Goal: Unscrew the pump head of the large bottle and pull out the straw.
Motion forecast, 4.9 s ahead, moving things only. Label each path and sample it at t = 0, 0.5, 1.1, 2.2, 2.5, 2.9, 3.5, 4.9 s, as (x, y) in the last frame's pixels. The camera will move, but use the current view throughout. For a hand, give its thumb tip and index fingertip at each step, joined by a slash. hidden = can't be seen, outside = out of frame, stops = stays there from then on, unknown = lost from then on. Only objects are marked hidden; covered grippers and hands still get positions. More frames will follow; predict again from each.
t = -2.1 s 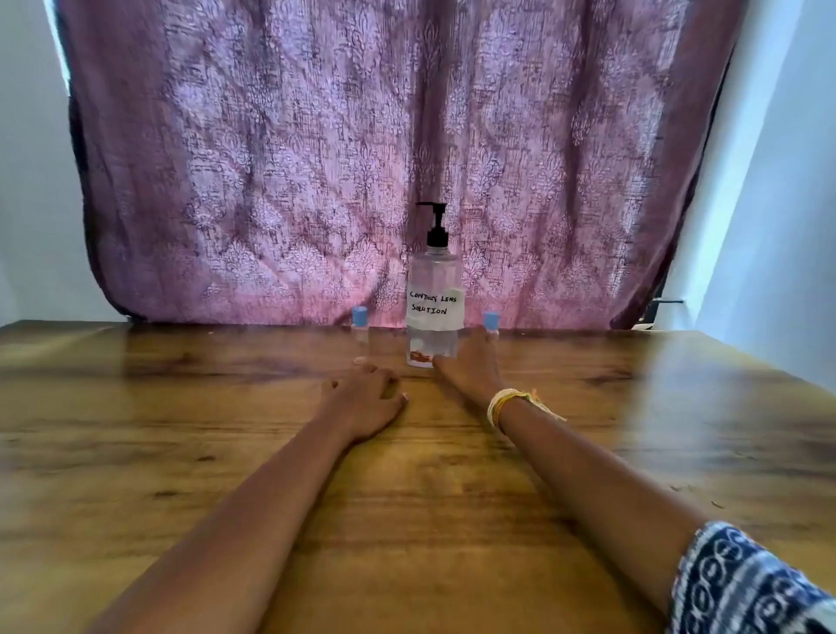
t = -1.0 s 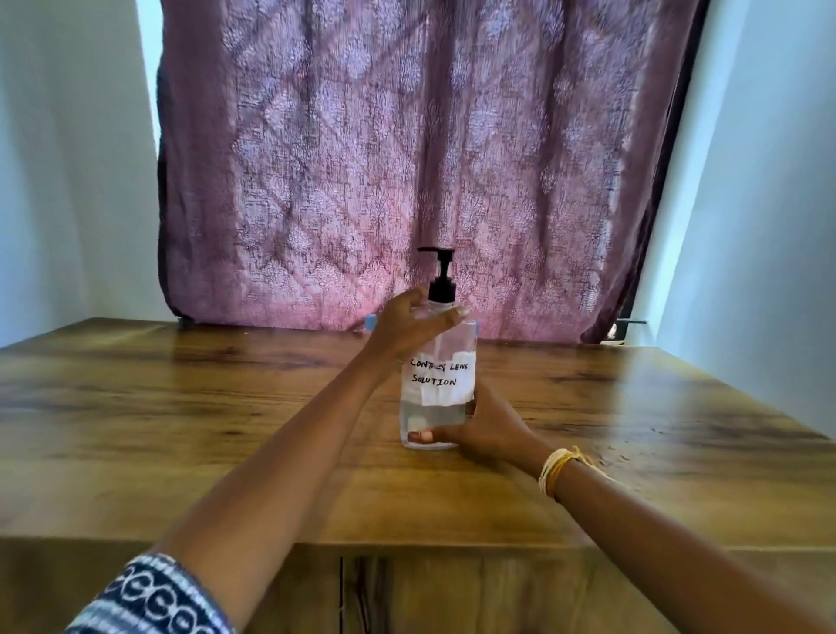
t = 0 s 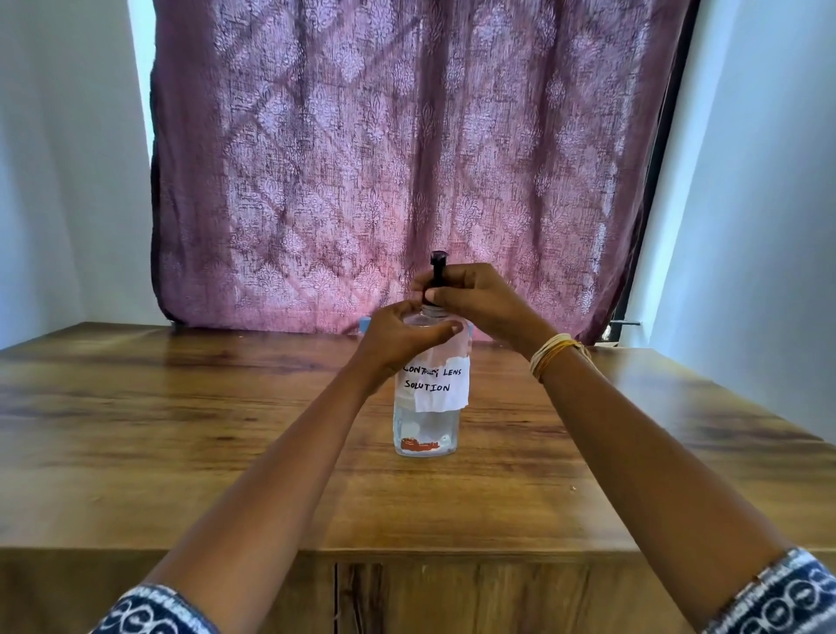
black pump head with straw: (438, 282) (438, 284) (437, 282) (435, 284) (432, 287) (434, 286) (464, 212) (613, 397)
left hand: (456, 327)/(446, 312) (454, 329)/(448, 319) (456, 328)/(448, 320) (455, 329)/(446, 319) (457, 329)/(447, 321) (456, 330)/(445, 320) (455, 321)/(442, 326) (562, 460)/(545, 408)
right hand: (421, 301)/(421, 288) (414, 301)/(431, 278) (417, 300)/(436, 274) (422, 299)/(428, 276) (426, 295)/(435, 266) (436, 294)/(441, 271) (451, 214)/(452, 214) (594, 414)/(585, 404)

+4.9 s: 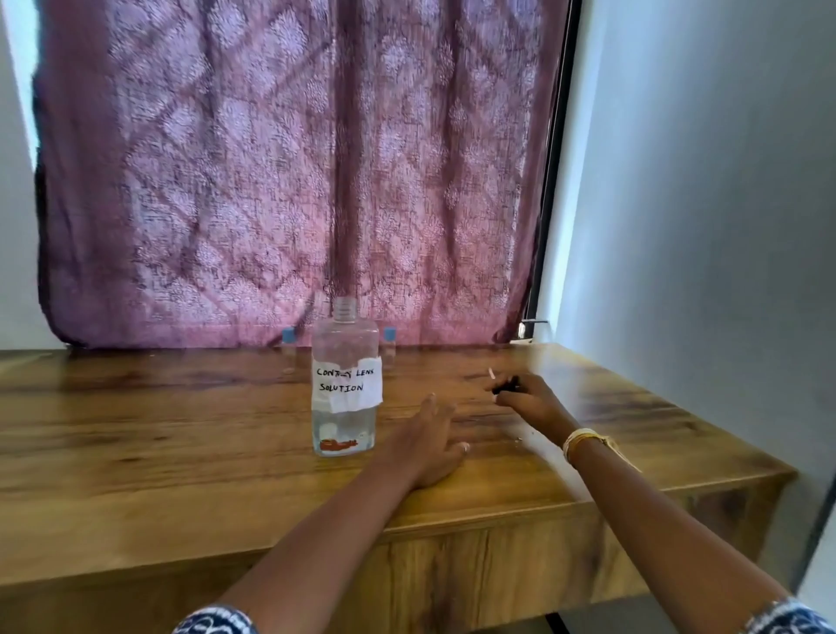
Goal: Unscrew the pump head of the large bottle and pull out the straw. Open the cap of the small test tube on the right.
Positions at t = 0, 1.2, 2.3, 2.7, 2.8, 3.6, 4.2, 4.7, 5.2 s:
large clear labeled bottle: (345, 384) (345, 384) (438, 363) stops
black pump head with straw: (511, 384) (499, 415) stops
small clear test tube: (389, 353) (389, 353) (389, 353) (389, 353) (389, 353) (363, 380) (342, 400) (346, 409) (349, 414)
small blue cap: (389, 335) (389, 335) (389, 335) (389, 335) (389, 335) (389, 335) (344, 376) stops
left hand: (468, 444)/(455, 400) (398, 438)/(396, 441) (422, 404)/(420, 384) (384, 423)/(373, 396) (366, 420)/(353, 401) (326, 402)/(318, 392) (356, 386)/(354, 380) (354, 404)/(354, 389) (359, 405)/(358, 398)
right hand: (496, 401)/(488, 393) (447, 370)/(439, 361) (427, 416)/(433, 381) (419, 389)/(447, 354) (396, 392)/(411, 365) (381, 350)/(399, 349) (329, 409)/(323, 398) (353, 404)/(349, 397) (337, 379)/(350, 378)

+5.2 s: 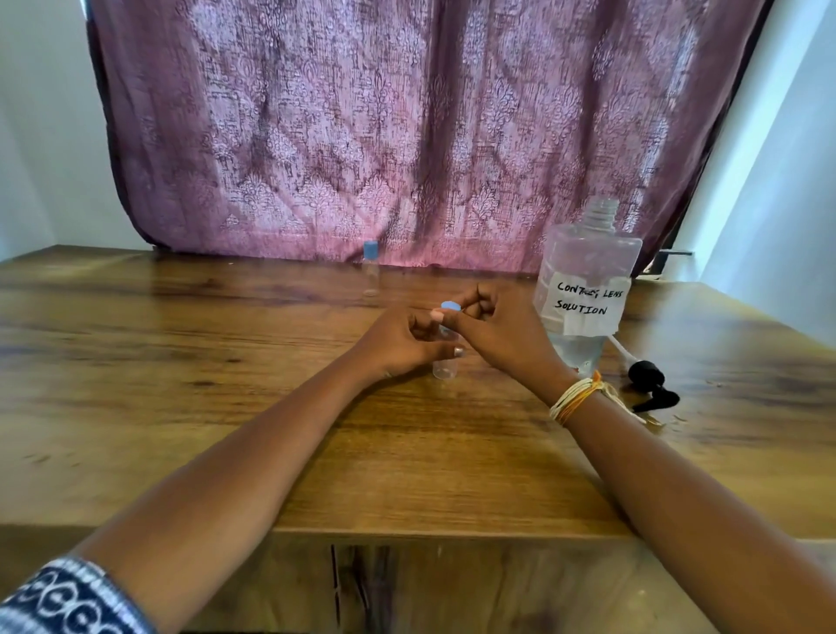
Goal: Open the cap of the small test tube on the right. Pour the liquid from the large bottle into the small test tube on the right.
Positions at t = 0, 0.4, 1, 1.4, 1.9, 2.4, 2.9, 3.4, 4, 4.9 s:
left hand: (461, 348)/(459, 339) (458, 355)/(460, 342) (454, 369)/(460, 350) (455, 369)/(461, 347) (453, 369)/(457, 355) (454, 371)/(459, 355) (454, 370)/(459, 353) (450, 378)/(460, 356) (457, 383)/(461, 349) (457, 358)/(455, 336)
right hand: (435, 312)/(451, 312) (438, 318)/(446, 324) (446, 338)/(433, 289) (441, 345)/(429, 291) (432, 343)/(433, 283) (433, 340)/(436, 295) (441, 321)/(448, 290) (443, 319)/(439, 319) (461, 353)/(464, 343) (591, 254)/(643, 218)

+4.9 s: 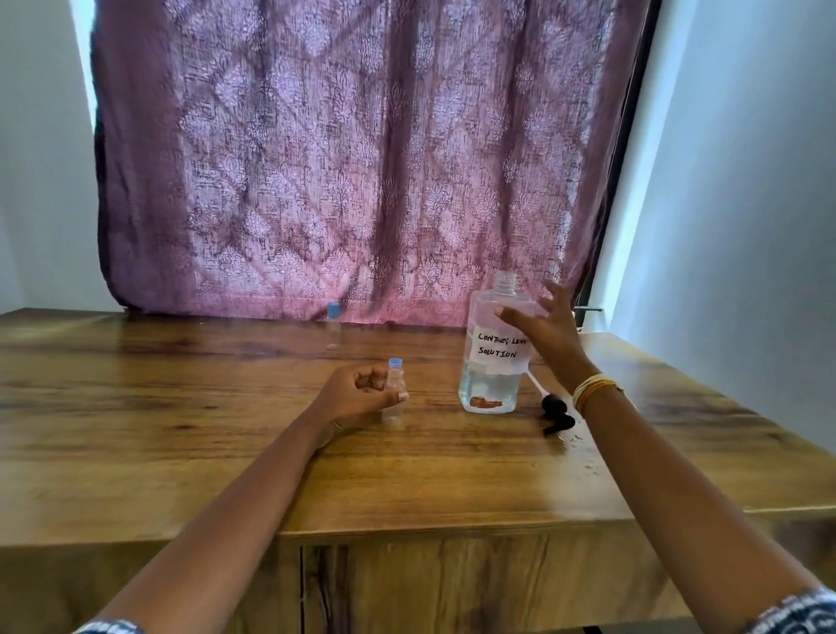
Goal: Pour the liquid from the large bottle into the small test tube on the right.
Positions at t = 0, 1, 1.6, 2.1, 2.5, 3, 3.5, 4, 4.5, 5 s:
large clear labeled bottle: (496, 346) (461, 330) (456, 351) (455, 349) (458, 346) stops
left hand: (404, 396)/(402, 378) (406, 384)/(408, 360) (397, 386)/(401, 374) stops
right hand: (500, 312)/(537, 286) (433, 352)/(449, 306) (420, 369)/(423, 328) (418, 365)/(421, 329) (419, 362)/(422, 327) stops

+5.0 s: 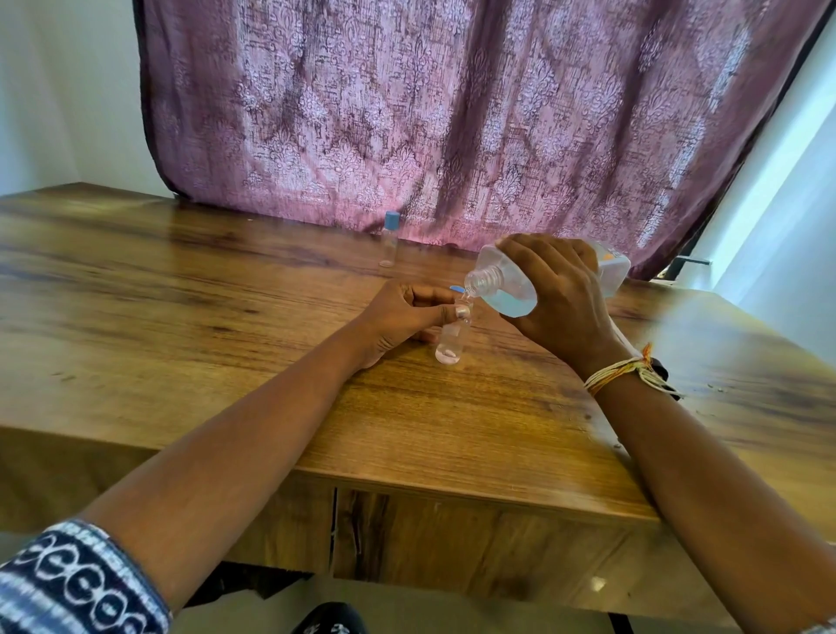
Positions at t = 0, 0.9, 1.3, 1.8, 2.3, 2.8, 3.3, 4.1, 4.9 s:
large clear labeled bottle: (549, 275) (548, 274) (549, 274) (550, 273) (549, 273) (548, 274) (544, 280) (543, 267) (556, 256)
right hand: (491, 290)/(505, 248) (493, 287)/(504, 247) (494, 289)/(505, 247) (493, 288)/(504, 247) (493, 290)/(505, 247) (492, 289)/(503, 247) (488, 295)/(501, 249) (527, 236)/(549, 206) (549, 229)/(599, 213)

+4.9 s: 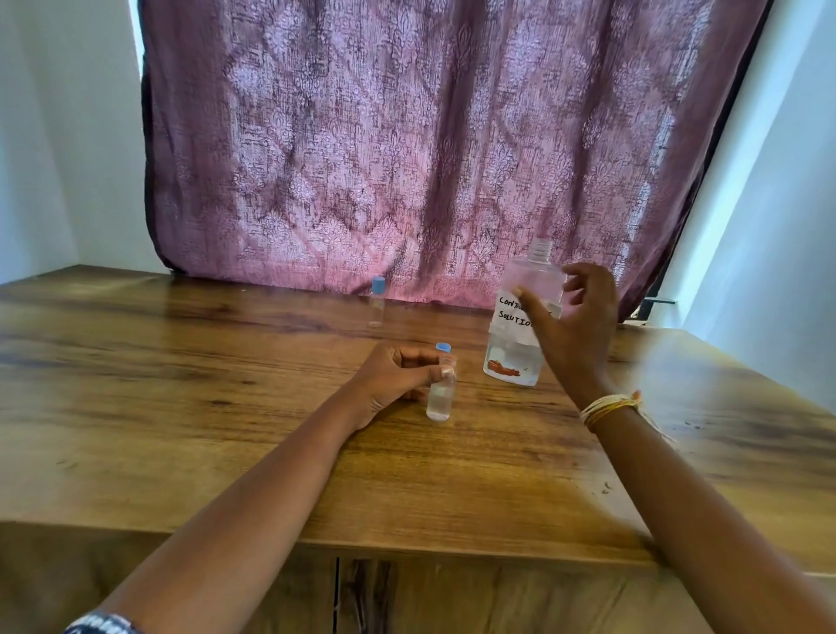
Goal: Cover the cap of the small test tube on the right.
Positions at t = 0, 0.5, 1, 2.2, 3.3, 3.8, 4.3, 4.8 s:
small clear test tube: (441, 391) (442, 391) (441, 392) (442, 393) (440, 395) (441, 392) (434, 354) (430, 340)
small blue cap: (443, 346) (451, 343) (462, 339) (448, 356) (446, 359) (446, 355) (438, 322) (434, 311)
left hand: (448, 371)/(453, 362) (448, 381)/(454, 365) (448, 384)/(454, 367) (447, 396)/(450, 381) (448, 394)/(451, 377) (454, 411)/(453, 382) (412, 389)/(408, 375) (384, 368)/(390, 368)
right hand: (519, 290)/(561, 274) (435, 368)/(435, 366) (463, 351)/(477, 339) (429, 365)/(453, 347) (447, 369)/(441, 343) (429, 388)/(436, 354) (426, 360)/(432, 345) (422, 374)/(436, 350)

